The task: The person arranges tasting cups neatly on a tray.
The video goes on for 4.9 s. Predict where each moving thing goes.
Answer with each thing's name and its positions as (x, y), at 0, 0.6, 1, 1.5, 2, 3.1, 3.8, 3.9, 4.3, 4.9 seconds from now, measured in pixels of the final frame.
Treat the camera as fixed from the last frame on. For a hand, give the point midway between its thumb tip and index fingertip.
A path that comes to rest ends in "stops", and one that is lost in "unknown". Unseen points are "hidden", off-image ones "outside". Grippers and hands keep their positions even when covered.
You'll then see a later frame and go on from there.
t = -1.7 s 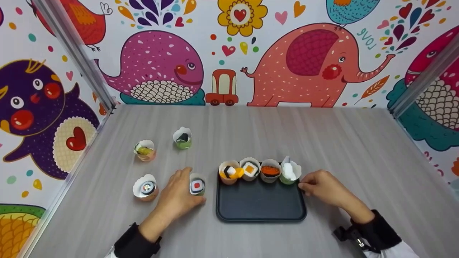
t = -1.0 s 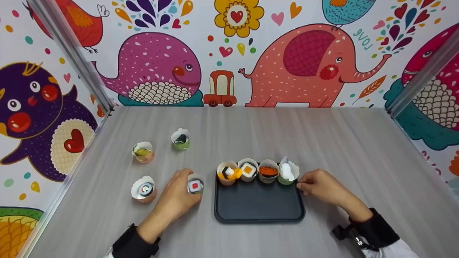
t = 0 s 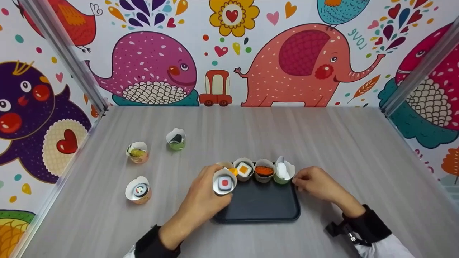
green cup with red-centered square sushi: (224, 183) (256, 184) (270, 186) (286, 192) (290, 195) (291, 199) stops
left hand: (226, 184) (258, 187) (272, 190) (287, 197) (289, 200) (291, 201) (268, 197) (261, 195) (224, 179) (176, 177)

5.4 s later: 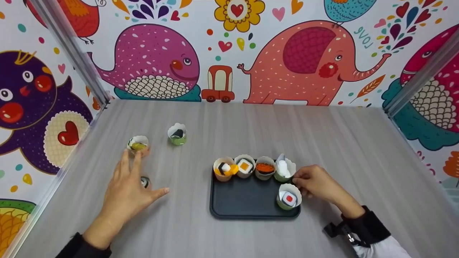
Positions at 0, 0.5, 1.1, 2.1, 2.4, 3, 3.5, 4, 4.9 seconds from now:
orange cup with round sushi roll: (144, 183) (144, 183) (142, 181) (165, 175) (180, 173) (207, 174) (229, 176) (253, 181) (269, 197)
left hand: (153, 174) (143, 187) (144, 183) (167, 178) (184, 177) (212, 178) (235, 180) (255, 184) (270, 199)

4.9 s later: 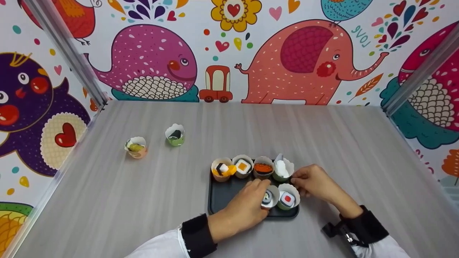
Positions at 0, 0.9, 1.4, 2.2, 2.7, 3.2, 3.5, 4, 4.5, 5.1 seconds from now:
left hand: (268, 200) (269, 197) (253, 187) (192, 171) (168, 151) (148, 138) (145, 138) (139, 149) stops

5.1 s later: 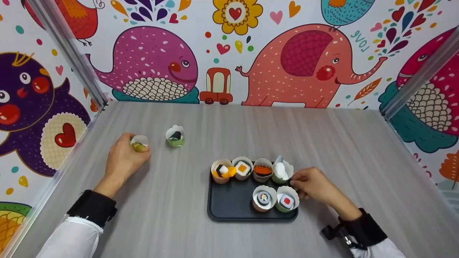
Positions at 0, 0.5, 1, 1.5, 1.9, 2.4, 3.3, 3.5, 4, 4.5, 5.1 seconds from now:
orange cup with yellow-green sushi: (140, 145) (151, 147) (168, 155) (185, 163) (203, 171) (226, 185) (241, 199) stops
left hand: (141, 147) (154, 149) (172, 157) (191, 164) (207, 173) (231, 187) (244, 203) (244, 205) (246, 205) (245, 200) (215, 170)

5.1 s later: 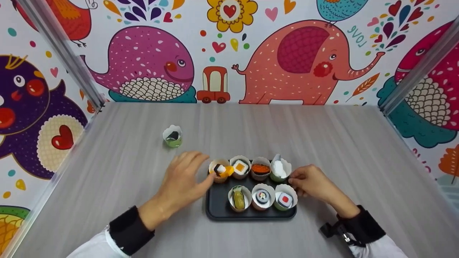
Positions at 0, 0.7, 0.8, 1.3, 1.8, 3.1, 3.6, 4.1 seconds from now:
green cup with dark seaweed cone: (172, 136) (172, 136) (172, 136) (172, 136) (174, 134) (183, 147) (199, 167) (213, 186)
left hand: (212, 170) (187, 138) (184, 136) (175, 137) (174, 139) (187, 150) (203, 170) (217, 188)

